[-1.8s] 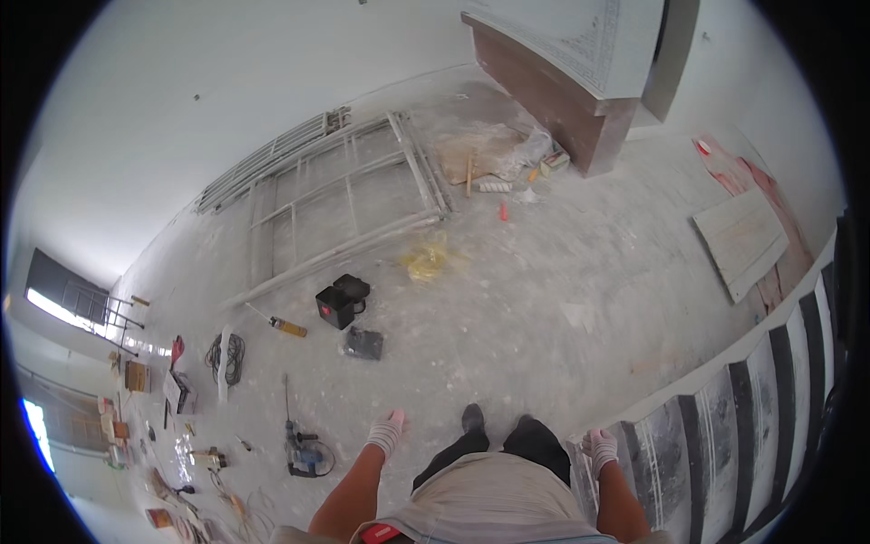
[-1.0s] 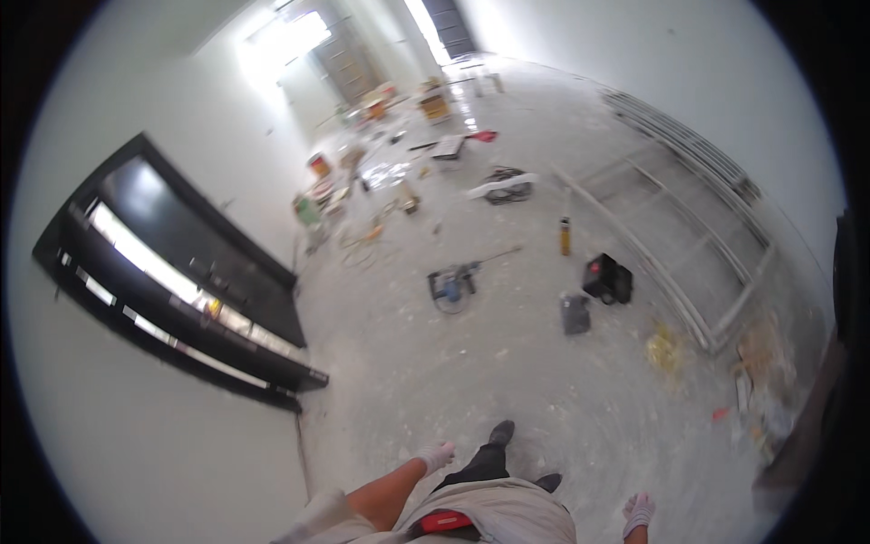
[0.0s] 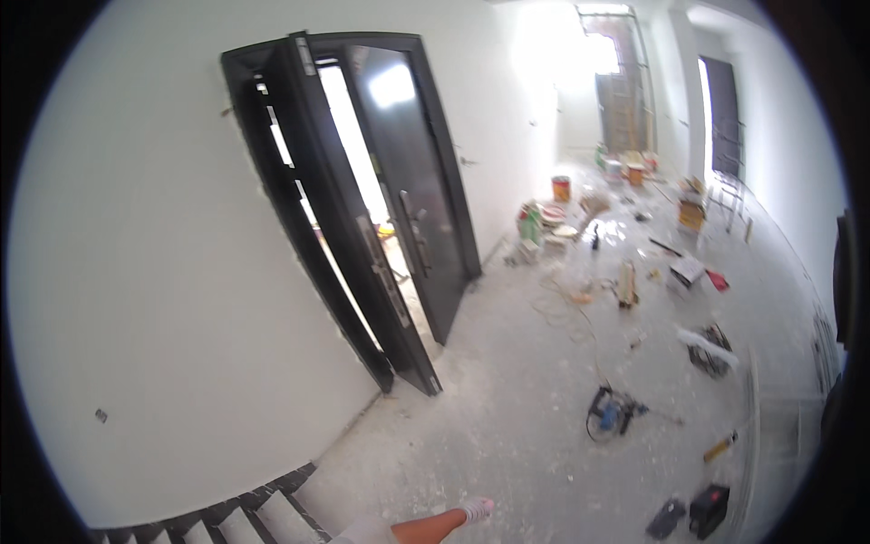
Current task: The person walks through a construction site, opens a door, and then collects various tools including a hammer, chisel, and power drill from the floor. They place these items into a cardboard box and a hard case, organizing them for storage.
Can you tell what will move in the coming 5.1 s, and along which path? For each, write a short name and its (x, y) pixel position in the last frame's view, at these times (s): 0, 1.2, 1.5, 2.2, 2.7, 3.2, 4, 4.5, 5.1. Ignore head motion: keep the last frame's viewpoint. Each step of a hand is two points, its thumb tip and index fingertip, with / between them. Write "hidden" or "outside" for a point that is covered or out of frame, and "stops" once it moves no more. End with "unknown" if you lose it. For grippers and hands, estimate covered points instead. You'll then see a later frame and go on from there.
wide dark door leaf with handle: (415, 190) (415, 190) (415, 190) (415, 190) (415, 190) (415, 190) (407, 204) (436, 198) (484, 196)
left hand: (494, 504)/(492, 512) (454, 463)/(460, 473) (435, 435)/(441, 442) (452, 404)/(458, 413) (444, 383)/(451, 388) (412, 348)/(417, 355) (460, 374)/(466, 384) (367, 294)/(363, 305) (351, 235)/(336, 249)
right hand: outside (627, 436)/(623, 438) (609, 416)/(606, 421) (584, 333)/(585, 335) (509, 268)/(510, 272) (421, 215)/(419, 211) (414, 222)/(415, 221) (452, 215)/(449, 213) (509, 211)/(504, 213)

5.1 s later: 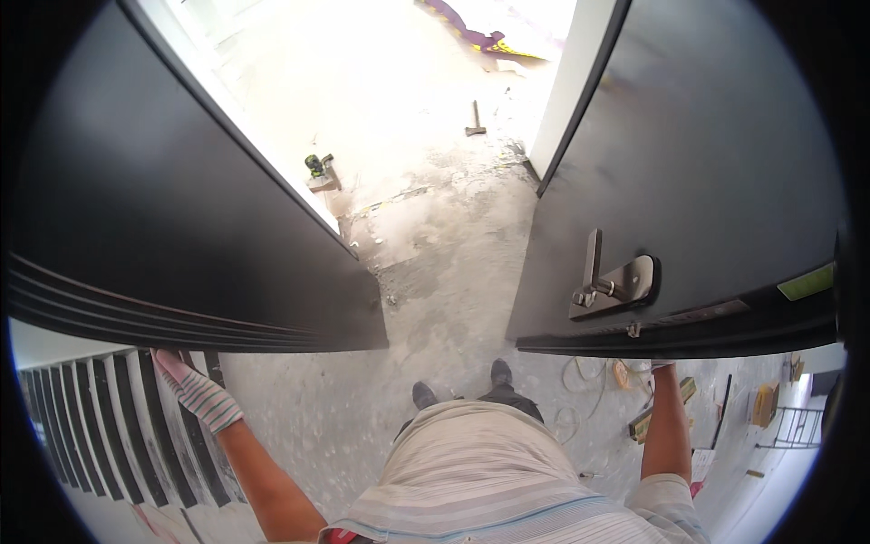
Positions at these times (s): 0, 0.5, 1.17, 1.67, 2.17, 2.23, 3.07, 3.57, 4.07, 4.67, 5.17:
narrow dark door leaf with strike plate: (183, 238) (198, 213) (229, 177) (262, 118) (302, 87) (291, 78) (320, 45) (338, 40) (209, 19) outside outside
left hand: (159, 355)/(154, 336) (167, 343)/(164, 327) (246, 253)/(237, 252) (311, 153)/(294, 167) (336, 114)/(320, 129) (329, 113)/(314, 129) (344, 87)/(340, 95) (350, 76)/(348, 90) (362, 75)/(364, 88) (363, 60)/(367, 75) (364, 67)/(368, 76)
right hand: (669, 313)/(663, 298) (714, 338)/(710, 324) (739, 342)/(733, 330) (744, 336)/(737, 327) (669, 396)/(675, 390) (642, 398)/(646, 397) (570, 210)/(564, 217) (516, 124)/(512, 131) (430, 5)/(424, 1) unknown

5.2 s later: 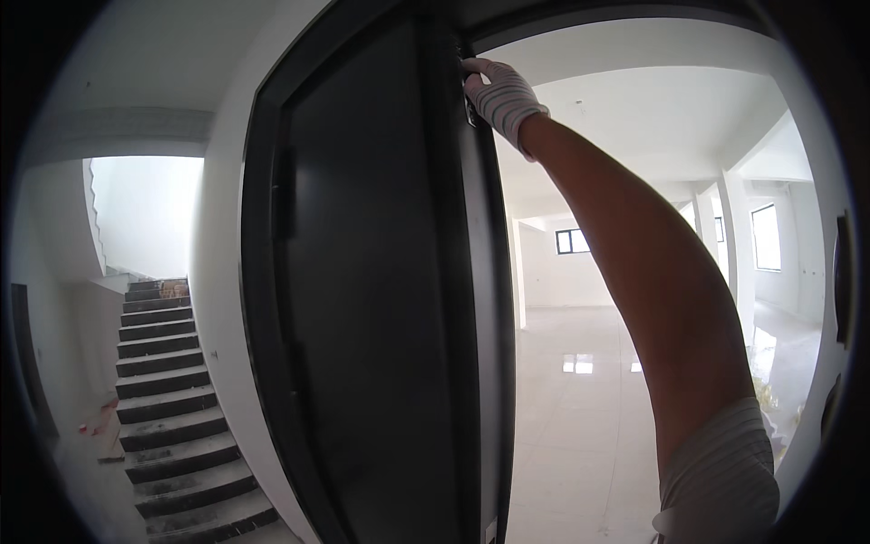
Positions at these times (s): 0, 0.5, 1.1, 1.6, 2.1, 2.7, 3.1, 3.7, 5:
narrow dark door leaf with strike plate: (394, 313) (394, 313) (405, 316) (393, 309) (401, 306) (404, 304) (398, 329) (335, 506) outside
right hand: (472, 75)/(465, 63) (465, 72)/(456, 59) (500, 57)/(493, 52) (480, 65)/(479, 62) (482, 65)/(486, 69) (488, 91)/(499, 100) (511, 194)/(510, 166) outside outside

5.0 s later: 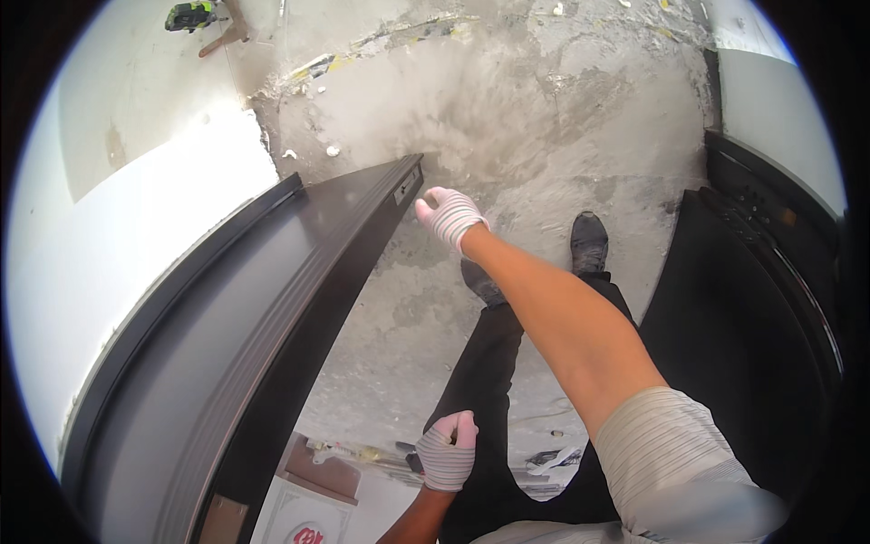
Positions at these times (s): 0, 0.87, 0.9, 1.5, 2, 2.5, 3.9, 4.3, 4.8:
narrow dark door leaf with strike plate: (245, 360) (271, 324) (271, 322) (272, 319) (272, 317) (265, 325) (239, 358) (195, 419) (195, 419)
left hand: (466, 417)/(466, 414) (448, 414)/(450, 412) (447, 414)/(450, 412) (446, 416)/(449, 413) (446, 419)/(449, 415) (446, 412)/(449, 408) (463, 397)/(463, 393) (511, 403)/(506, 393) (664, 365)/(655, 348)
right hand: (420, 202)/(432, 197) (403, 195)/(412, 174) (404, 193)/(413, 174) (412, 191)/(409, 178) (411, 174)/(418, 179) (409, 203)/(412, 195) (389, 200)/(408, 207) (565, 284)/(557, 294) (736, 206)/(730, 258)

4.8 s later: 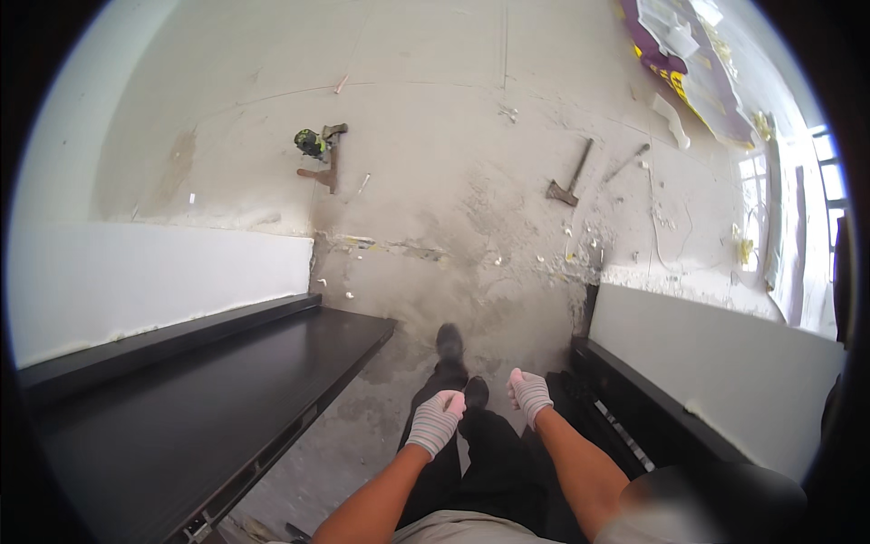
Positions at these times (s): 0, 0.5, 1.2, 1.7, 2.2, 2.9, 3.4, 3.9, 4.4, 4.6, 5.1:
wooden-handled hatchet: (574, 178) (574, 178) (574, 178) (574, 178) (574, 178) (574, 178) (574, 178) (574, 178) (578, 183) (578, 188) (541, 123)
long screwdriver: (625, 165) (625, 165) (625, 165) (625, 165) (625, 165) (629, 164) (616, 147) (581, 132) (538, 116) (540, 118) (524, 101)
left hand: (458, 397)/(461, 399) (407, 295)/(411, 305) (493, 173)/(495, 185) (508, 130)/(510, 142) (518, 136)/(519, 147) (553, 167)/(552, 175) (561, 166)/(558, 158) (548, 168)/(543, 171) (542, 143)/(550, 156) (540, 143)/(548, 157) (527, 121)/(535, 139)
right hand: (514, 369)/(508, 386) (572, 274)/(566, 285) (609, 176)/(608, 188) (627, 176)/(627, 188) (631, 162)/(632, 173) (617, 176)/(620, 185) (611, 173)/(614, 177) (578, 147)/(579, 159) (579, 178)/(580, 180) (588, 187)/(587, 190) (555, 132)/(564, 142)

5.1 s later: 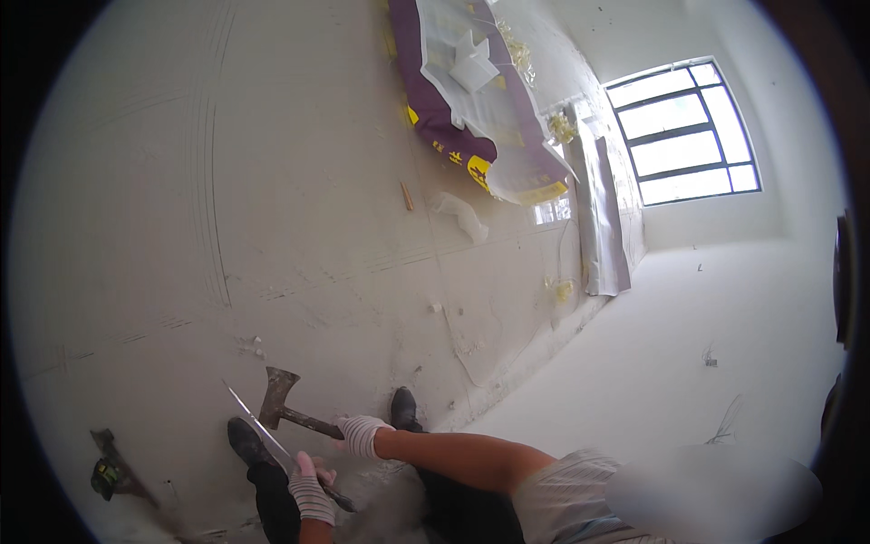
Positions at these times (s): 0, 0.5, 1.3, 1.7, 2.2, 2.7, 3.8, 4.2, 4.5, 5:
wooden-handled hatchet: (307, 420) (181, 499) hidden outside (179, 536) (180, 525) (179, 526) (177, 527) (177, 526) (165, 519)
long screwdriver: (285, 453) (160, 490) outside outside (209, 530) (216, 508) (214, 516) (211, 515) (212, 518) (196, 506)
wooden-handled claw hammer: (123, 469) (123, 469) (123, 469) (123, 469) (123, 469) (123, 469) (123, 469) (132, 454) (130, 432) (100, 428)
thin white marker pen: (171, 496) (171, 496) (171, 496) (171, 496) (171, 496) (176, 495) (179, 529) (175, 529) (176, 528) (163, 522)
left hand: (297, 453)/(317, 462) (188, 491)/(203, 485) (120, 543)/(121, 539) outside (179, 531)/(180, 527) (180, 517)/(181, 512) (181, 521)/(181, 512) (176, 521)/(179, 512) (179, 520)/(179, 514) (162, 511)/(164, 505)
right hand: (335, 442)/(346, 432) (222, 539)/(244, 521) unknown

